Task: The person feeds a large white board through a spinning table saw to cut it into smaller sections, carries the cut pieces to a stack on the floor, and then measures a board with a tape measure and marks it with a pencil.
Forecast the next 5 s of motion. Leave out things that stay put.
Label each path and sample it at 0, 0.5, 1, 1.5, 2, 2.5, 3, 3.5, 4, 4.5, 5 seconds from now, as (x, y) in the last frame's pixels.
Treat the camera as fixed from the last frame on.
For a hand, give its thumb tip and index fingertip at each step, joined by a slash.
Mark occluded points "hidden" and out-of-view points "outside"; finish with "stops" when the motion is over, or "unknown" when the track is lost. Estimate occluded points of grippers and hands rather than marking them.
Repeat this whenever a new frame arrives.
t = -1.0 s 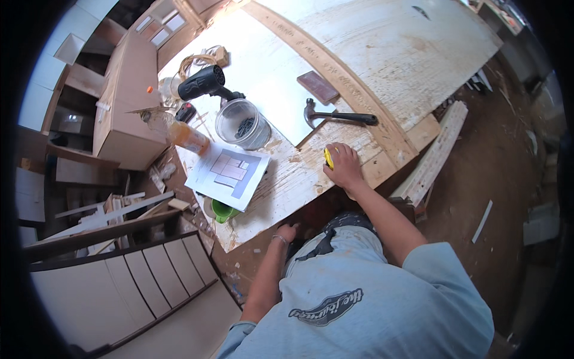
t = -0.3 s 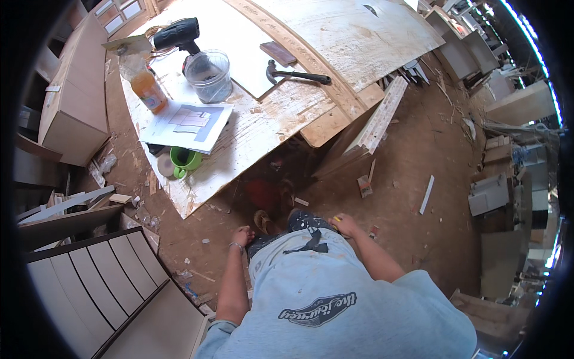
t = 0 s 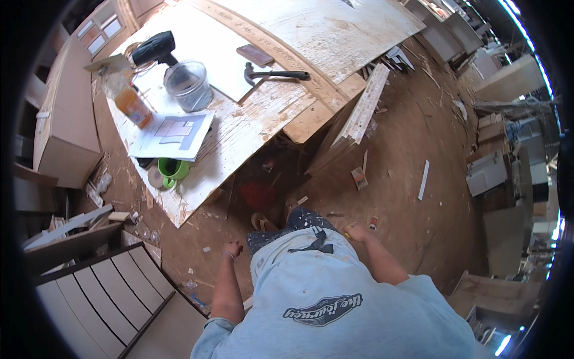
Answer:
yellow tape measure: (348, 232) (352, 223) (355, 215) (369, 217) hidden hidden hidden hidden hidden hidden (340, 149)
pencil: hidden hidden hidden hidden hidden hidden hidden hidden hidden (249, 89) (278, 81)
left hand: (238, 240)/(239, 241) (255, 214)/(258, 216) (254, 208)/(253, 217) (242, 84)/(234, 82) (231, 70)/(211, 70) (230, 71)/(217, 67) (235, 70)/(216, 69) (245, 71)/(247, 61) (252, 74)/(254, 66) (239, 77)/(244, 79) (280, 75)/(282, 79)
right hand: (343, 231)/(348, 233) (347, 237)/(348, 238) (348, 207)/(345, 209) (362, 207)/(361, 214) (359, 196)/(359, 202) (358, 189)/(358, 194) (358, 197)/(358, 201) (358, 194)/(359, 200) (347, 187)/(348, 192) (345, 188)/(345, 197) (337, 148)/(334, 153)

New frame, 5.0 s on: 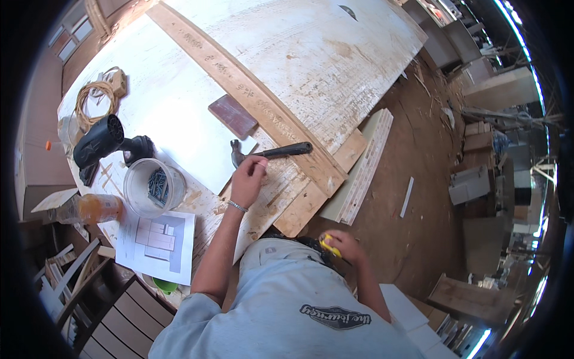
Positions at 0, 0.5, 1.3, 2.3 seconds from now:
yellow tape measure: (329, 244) (295, 219) (277, 174) (284, 169)
left hand: (263, 162)/(265, 163) (287, 190)/(313, 202) (270, 184)/(273, 159) (349, 170)/(352, 148)
right hand: (326, 241)/(322, 239) (293, 226)/(293, 203) (328, 290)/(328, 293) (349, 276)/(347, 276)

